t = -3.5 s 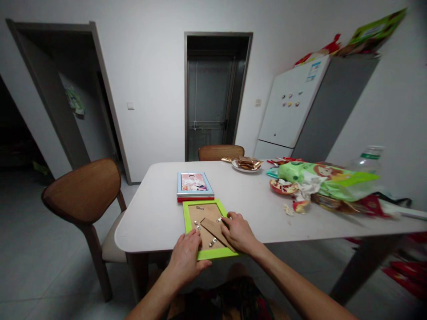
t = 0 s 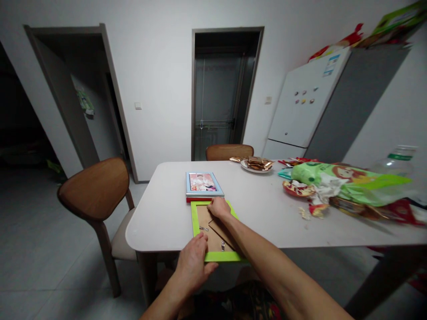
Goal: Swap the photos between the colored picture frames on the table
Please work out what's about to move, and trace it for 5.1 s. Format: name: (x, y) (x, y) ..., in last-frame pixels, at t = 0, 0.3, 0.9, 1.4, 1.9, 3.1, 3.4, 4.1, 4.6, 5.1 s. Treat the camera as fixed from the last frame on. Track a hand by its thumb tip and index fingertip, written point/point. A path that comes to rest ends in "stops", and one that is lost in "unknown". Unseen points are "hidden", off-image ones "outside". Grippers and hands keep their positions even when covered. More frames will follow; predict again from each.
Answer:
green picture frame: (216, 230) (220, 230) (241, 205) (274, 207) (272, 216) stops
light blue picture frame: (204, 183) (204, 183) (204, 183) (204, 183) (204, 183) (221, 198) (223, 228) (216, 235) stops
brown backing board with stand: hidden hidden hidden hidden hidden (218, 201) (223, 227) (216, 233) stops
left hand: (214, 267)/(208, 239) (227, 273)/(225, 246) (241, 230)/(237, 224) (259, 222)/(253, 204) (255, 235)/(251, 222) (217, 224)/(217, 206) (234, 269)/(241, 243) (214, 273)/(212, 260) stops
right hand: (210, 206)/(211, 206) (218, 203)/(216, 206) (237, 223)/(226, 222) (288, 211)/(285, 203) (288, 212)/(283, 204) (227, 191)/(219, 191) (242, 223)/(236, 218) (236, 233)/(233, 227) (231, 224)/(229, 223) (198, 232)/(198, 232)

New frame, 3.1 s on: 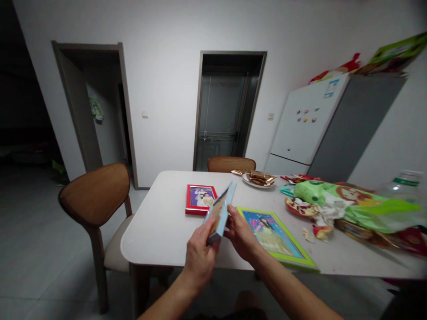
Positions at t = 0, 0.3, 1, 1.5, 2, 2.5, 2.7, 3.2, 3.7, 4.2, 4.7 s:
light blue picture frame: (221, 212) (221, 243) (214, 250) (213, 249) (213, 250) (213, 249) (212, 249) (213, 249) (213, 251) (212, 248) (215, 253)
brown backing board with stand: (217, 214) (224, 245) (217, 248) (216, 247) (214, 249) (212, 249) (212, 249) (213, 249) (210, 250) (212, 244) (181, 236)
left hand: (216, 238)/(216, 220) (230, 289)/(239, 261) (210, 293)/(208, 277) (209, 292)/(207, 276) (211, 291)/(208, 277) (211, 294)/(208, 276) (210, 293)/(208, 277) (211, 293)/(209, 275) (211, 292)/(209, 274) (210, 277)/(207, 257) (171, 235)/(170, 231)
right hand: (227, 205)/(219, 204) (241, 240)/(235, 234) (235, 249)/(232, 243) (230, 239)/(228, 238) (195, 245)/(195, 245) (216, 262)/(207, 257) (217, 274)/(213, 270) (208, 227)/(207, 227) (208, 229)/(207, 222) (218, 249)/(213, 244) (211, 235)/(209, 226)

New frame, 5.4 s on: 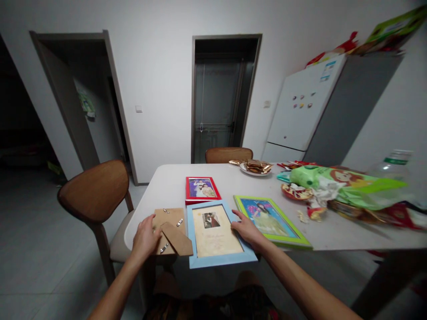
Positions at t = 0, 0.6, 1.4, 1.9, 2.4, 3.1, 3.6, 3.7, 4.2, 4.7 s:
brown backing board with stand: (169, 231) (164, 231) (164, 231) (164, 231) (164, 231) (164, 231) (164, 231) (164, 231) (166, 229) (191, 229)
pink photo with cream back: (216, 230) (198, 210) (186, 229) (191, 204) (219, 230) (215, 230) (213, 233) (212, 231) (213, 223) (213, 223)
left hand: (160, 228)/(158, 215) (198, 226)/(200, 209) (180, 243)/(177, 229) (184, 222)/(186, 209) (200, 243)/(198, 227) (208, 258)/(209, 242) (211, 259)/(213, 250) (211, 259)/(212, 247) (153, 254)/(156, 237) (196, 255)/(195, 235)
right hand: (233, 225)/(231, 210) (232, 220)/(233, 206) (213, 224)/(212, 213) (201, 209)/(203, 199) (231, 220)/(232, 208) (229, 219)/(226, 209) (223, 224)/(221, 212) (223, 224)/(221, 213) (169, 253)/(172, 237) (217, 246)/(208, 234)

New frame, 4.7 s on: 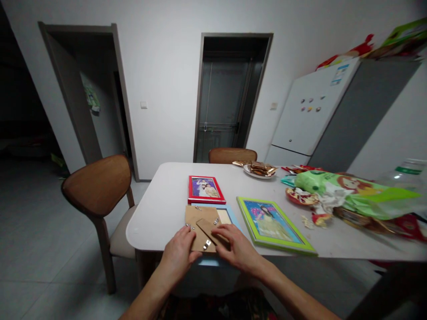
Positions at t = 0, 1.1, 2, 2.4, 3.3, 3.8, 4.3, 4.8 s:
brown backing board with stand: (202, 228) (225, 230) (222, 226) (218, 230) (219, 232) (220, 231) (224, 230) (238, 229)
left hand: (197, 253)/(197, 234) (218, 267)/(214, 249) (215, 267)/(215, 253) (214, 269)/(212, 256) (214, 268)/(212, 250) (213, 267)/(211, 247) (212, 266)/(211, 245) (221, 269)/(224, 250)
right hand: (220, 246)/(211, 233) (228, 225)/(229, 230) (209, 235)/(204, 240) (209, 216)/(206, 215) (210, 209)/(211, 209) (209, 207)/(210, 208) (222, 255)/(216, 256) (229, 239)/(221, 227)

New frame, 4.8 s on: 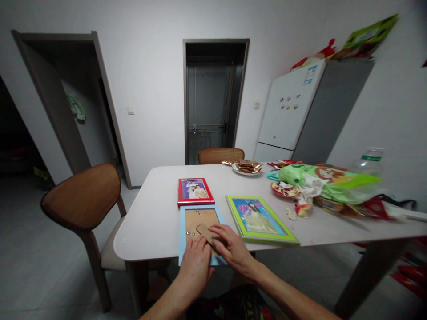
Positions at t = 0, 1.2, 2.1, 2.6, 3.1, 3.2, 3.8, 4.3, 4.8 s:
light blue picture frame: (205, 235) (260, 213) stops
red picture frame: (195, 190) (195, 190) (196, 196) (208, 200) (206, 227) (204, 230) (201, 234) stops
brown backing board with stand: hidden hidden hidden (196, 203) (204, 224) (203, 226) (200, 232) stops
left hand: (210, 271)/(212, 251) (248, 229)/(245, 216) unknown
right hand: (215, 240)/(208, 229) (278, 212)/(275, 205) (195, 212)/(192, 207) (208, 219)/(209, 211) (230, 232)/(230, 220) (227, 234)/(225, 225) (224, 239)/(221, 230) (212, 223)/(210, 224) (186, 228)/(185, 228)

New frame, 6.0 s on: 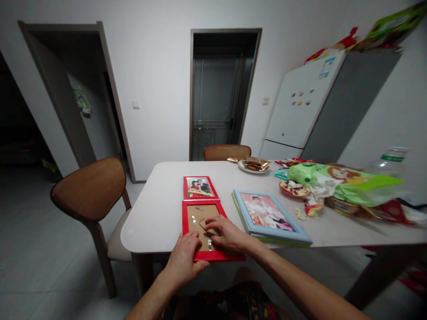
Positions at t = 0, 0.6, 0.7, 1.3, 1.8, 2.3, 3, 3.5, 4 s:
brown backing board with stand: (207, 228) (209, 228) (210, 228) (186, 220) (164, 225) (152, 224) stops
purple photo with cream back: hidden hidden hidden (212, 213) (208, 227) (206, 219) (177, 226) (180, 228) (179, 224)
left hand: (206, 266)/(203, 246) (203, 263)/(199, 233) (203, 264)/(200, 232) (178, 223)/(174, 213) (152, 227)/(151, 215) (218, 244)/(212, 219) (160, 237)/(158, 224) (162, 240)/(163, 232) (185, 251)/(186, 227)
right hand: (210, 236)/(202, 230) (215, 236)/(210, 223) (215, 234)/(210, 221) (207, 225)/(204, 215) (228, 226)/(224, 215) (221, 214)/(220, 197) (228, 222)/(225, 216) (225, 223)/(223, 217) (195, 222)/(193, 206)

